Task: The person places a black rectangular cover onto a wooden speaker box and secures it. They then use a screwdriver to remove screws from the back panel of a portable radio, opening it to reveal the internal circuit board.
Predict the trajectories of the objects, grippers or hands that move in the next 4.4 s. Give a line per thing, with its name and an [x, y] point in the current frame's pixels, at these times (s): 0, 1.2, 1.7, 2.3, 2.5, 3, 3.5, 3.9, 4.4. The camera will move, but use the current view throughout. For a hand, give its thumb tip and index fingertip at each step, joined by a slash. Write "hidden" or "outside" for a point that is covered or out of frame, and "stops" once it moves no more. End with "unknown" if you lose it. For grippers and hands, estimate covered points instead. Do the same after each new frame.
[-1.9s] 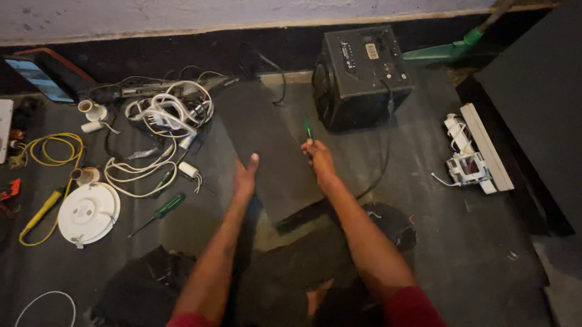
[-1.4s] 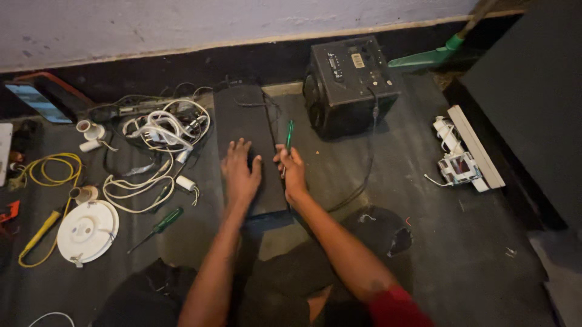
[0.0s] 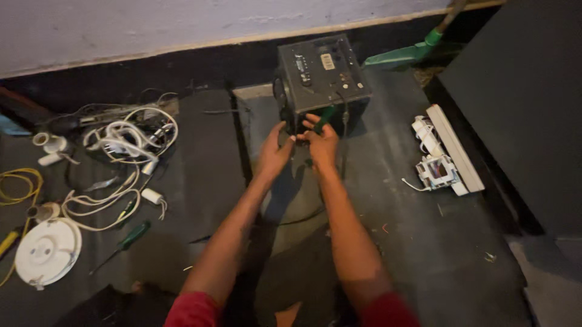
black cube radio speaker with control panel: [322, 86] [324, 93] [326, 99] [312, 109] [315, 106] [303, 135] [297, 172] [297, 184] [289, 173]
green-handled screwdriver: [322, 122] [357, 126] [359, 131] [361, 133] [366, 131] [357, 148] [365, 157] [352, 142] [321, 140]
left hand: [292, 139]/[282, 124] [310, 135]/[311, 116] [289, 108]/[274, 88] [291, 127]/[264, 104] [294, 130]/[261, 105] [281, 165]/[249, 139] [288, 220]/[255, 196] [276, 191]/[276, 174] [280, 180]/[280, 167]
right hand: [307, 132]/[308, 115] [341, 127]/[343, 132] [340, 130]/[344, 135] [342, 135]/[345, 141] [346, 134]/[352, 139] [340, 153]/[345, 160] [349, 163]/[351, 173] [340, 153]/[335, 163] [304, 145]/[312, 130]

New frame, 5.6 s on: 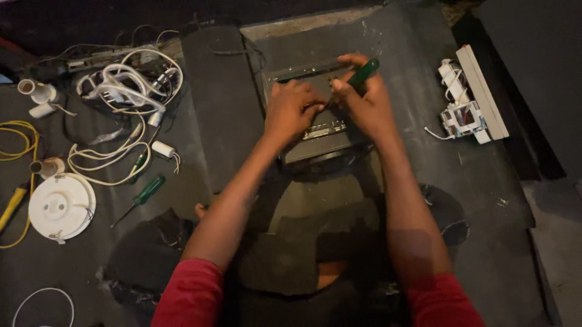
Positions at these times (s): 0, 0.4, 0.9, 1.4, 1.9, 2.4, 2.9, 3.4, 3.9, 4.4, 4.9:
green-handled screwdriver: [355, 80] [352, 80] [345, 85] [333, 81] [335, 95] [335, 89] [338, 85] [343, 82] [337, 87] [337, 83] [348, 78]
left hand: [322, 109]/[323, 102] [322, 108]/[326, 100] [327, 111]/[321, 96] [325, 107]/[326, 101] [324, 110]/[324, 104] [308, 105]/[325, 100] [316, 106]/[324, 100] [315, 106]/[324, 98] [328, 112]/[326, 100] stops
right hand: [336, 84]/[342, 61] [332, 87]/[337, 63] [328, 99]/[332, 54] [326, 90]/[334, 63] [339, 89]/[326, 71] [348, 81]/[338, 64] [335, 86]/[342, 55] [336, 88]/[344, 66] [340, 83]/[343, 62] [344, 84]/[348, 65] [337, 84]/[343, 57]

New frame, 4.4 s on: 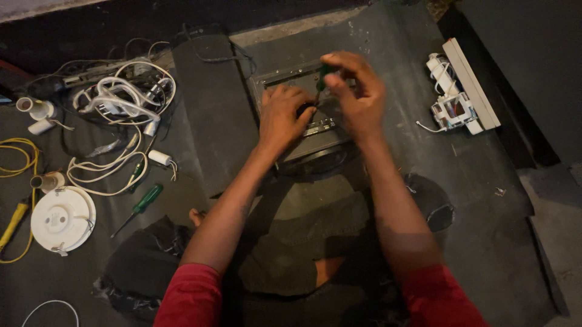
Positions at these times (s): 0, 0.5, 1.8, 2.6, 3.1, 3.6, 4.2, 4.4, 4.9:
green-handled screwdriver: [322, 82] [332, 76] [343, 80] [395, 61] [378, 65] [376, 63] [369, 65] [374, 61] [374, 62]
left hand: [314, 110]/[312, 98] [316, 110]/[317, 95] [314, 101]/[311, 92] [334, 99]/[335, 89] [333, 102]/[341, 89] [332, 100]/[342, 87] [329, 108]/[343, 88] [330, 107]/[344, 90] [335, 101]/[341, 89]
right hand: [329, 82]/[332, 63] [322, 83]/[325, 56] [346, 76]/[354, 59] [397, 55]/[426, 24] [374, 61]/[393, 35] [371, 58]/[391, 31] [368, 62]/[377, 35] [372, 60]/[384, 32] [373, 60]/[388, 32]

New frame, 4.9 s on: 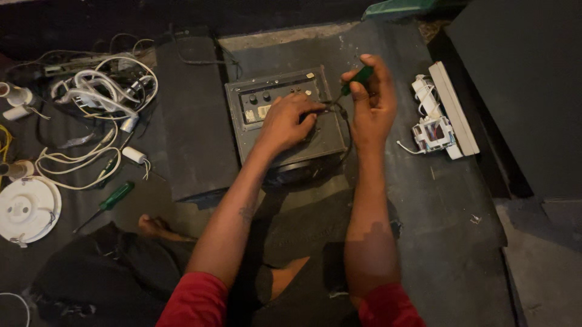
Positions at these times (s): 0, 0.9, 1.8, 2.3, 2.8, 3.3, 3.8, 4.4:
green-handled screwdriver: [351, 85] [349, 86] [342, 86] [348, 81] [347, 81] [349, 79] [354, 74] [355, 85]
left hand: [315, 118]/[322, 106] [313, 118]/[321, 105] [315, 111]/[315, 105] [320, 117]/[315, 111] [321, 122]/[311, 116] [321, 112]/[311, 103] [321, 110]/[320, 102] [322, 113]/[321, 104]
right hand: [350, 83]/[366, 58] [339, 85]/[358, 60] [325, 91]/[347, 60] [335, 82]/[356, 56] [343, 80]/[362, 51] [346, 84]/[355, 51] [342, 82]/[363, 49] [344, 86]/[362, 52]

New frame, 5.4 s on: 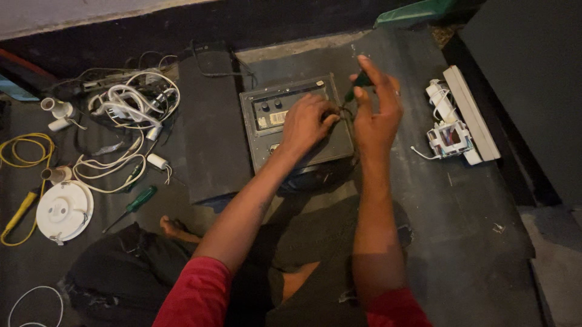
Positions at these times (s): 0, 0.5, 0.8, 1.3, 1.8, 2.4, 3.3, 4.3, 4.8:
green-handled screwdriver: [355, 90] [353, 85] [353, 84] [353, 89] [357, 89] [343, 80] [292, 59] [276, 50] [273, 51]
left hand: [337, 118]/[334, 111] [337, 119]/[333, 109] [338, 119]/[334, 110] [337, 121]/[334, 112] [329, 111]/[328, 106] [272, 82]/[281, 74] [280, 103]/[277, 88] [279, 103]/[278, 89] [279, 106]/[276, 83]
right hand: [352, 85]/[362, 59] [339, 89]/[358, 61] [345, 88]/[360, 63] [347, 87]/[361, 63] [359, 85]/[380, 61] [343, 77]/[368, 53] [292, 53]/[301, 27] [286, 54]/[259, 33] [267, 60]/[268, 21]

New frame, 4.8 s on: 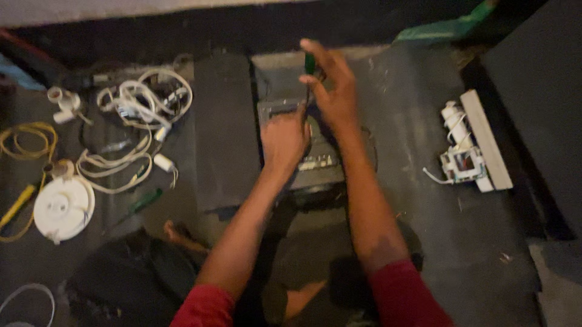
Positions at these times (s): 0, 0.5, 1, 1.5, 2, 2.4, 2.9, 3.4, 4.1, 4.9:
green-handled screwdriver: [309, 73] [313, 79] [313, 82] [313, 85] [314, 86] [316, 89] [313, 95] [318, 90] [317, 86] [316, 81]
left hand: [304, 123]/[303, 101] [307, 129]/[305, 107] [307, 125]/[306, 105] [309, 125]/[306, 107] [308, 128]/[304, 115] [307, 130]/[305, 108] [310, 129]/[306, 113] [309, 133]/[308, 113] [310, 133]/[309, 120] [310, 134]/[310, 124]
right hand: [301, 80]/[309, 44] [305, 85]/[309, 53] [314, 83]/[308, 56] [304, 85]/[306, 60] [306, 86]/[309, 63] [325, 90]/[312, 62] [315, 89]/[300, 61] [311, 89]/[312, 68] [317, 81]/[313, 58] [302, 85]/[310, 55]

